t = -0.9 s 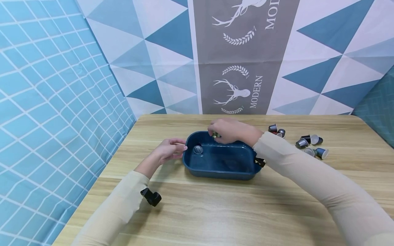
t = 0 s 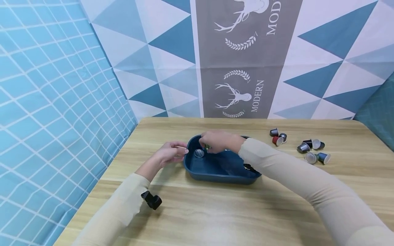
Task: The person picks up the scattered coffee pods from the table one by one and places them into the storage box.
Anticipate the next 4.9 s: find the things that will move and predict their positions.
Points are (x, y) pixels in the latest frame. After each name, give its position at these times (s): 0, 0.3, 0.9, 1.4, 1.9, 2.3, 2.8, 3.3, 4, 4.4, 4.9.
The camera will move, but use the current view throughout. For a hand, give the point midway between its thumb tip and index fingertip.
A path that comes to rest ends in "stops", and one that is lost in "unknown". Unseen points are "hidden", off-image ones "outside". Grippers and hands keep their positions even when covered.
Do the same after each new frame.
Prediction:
right hand: (202, 151) (201, 153) (201, 154) (203, 151) (206, 150) (209, 149) (214, 149) (220, 150) (227, 150) (233, 148) (239, 147)

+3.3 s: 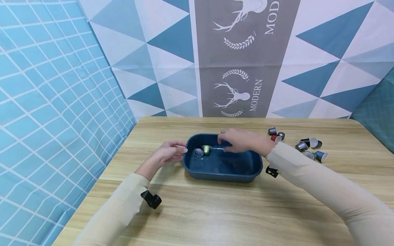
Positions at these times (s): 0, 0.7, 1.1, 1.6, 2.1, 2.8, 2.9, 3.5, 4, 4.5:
right hand: (219, 149) (226, 149) (232, 147) (238, 146) (248, 144) (269, 147) (272, 148) (286, 154) (298, 157) (306, 158)

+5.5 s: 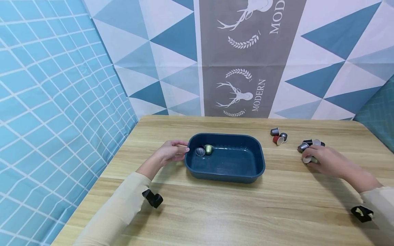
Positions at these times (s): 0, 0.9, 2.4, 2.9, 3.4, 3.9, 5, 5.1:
green metallic coffee pod: (310, 159) (302, 154) (289, 151) (286, 150) (282, 147) (281, 146) (275, 141) (274, 140)
right hand: (305, 164) (296, 158) (284, 155) (281, 154) (276, 150) (275, 149) (268, 144) (267, 143)

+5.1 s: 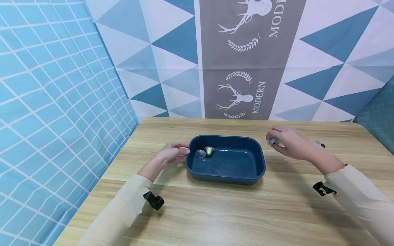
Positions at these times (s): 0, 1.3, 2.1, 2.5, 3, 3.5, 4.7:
green metallic coffee pod: (274, 141) (251, 133) (232, 131) (224, 134) (217, 141) (217, 146) (217, 151)
right hand: (267, 144) (245, 137) (226, 136) (219, 139) (212, 144) (213, 150) (213, 150)

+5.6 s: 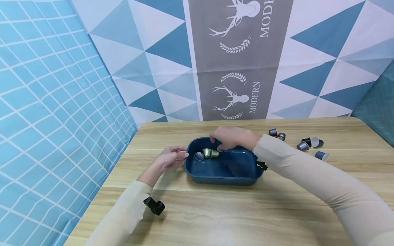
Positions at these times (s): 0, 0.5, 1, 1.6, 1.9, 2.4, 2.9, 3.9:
right hand: (213, 147) (219, 146) (223, 146) (229, 148) (235, 149) (245, 149) (255, 148) (281, 147)

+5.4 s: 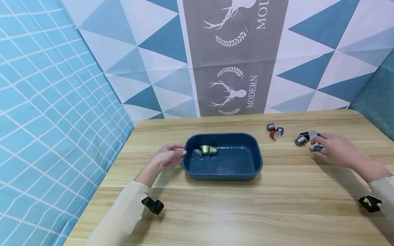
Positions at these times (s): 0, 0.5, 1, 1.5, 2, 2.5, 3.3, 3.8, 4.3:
blue coffee pod: (319, 150) (318, 149) (310, 147) (301, 144) (296, 140) (288, 139) (278, 136) (271, 136) (264, 133)
right hand: (311, 152) (313, 153) (304, 151) (296, 147) (289, 143) (281, 142) (271, 141) (265, 139) (257, 137)

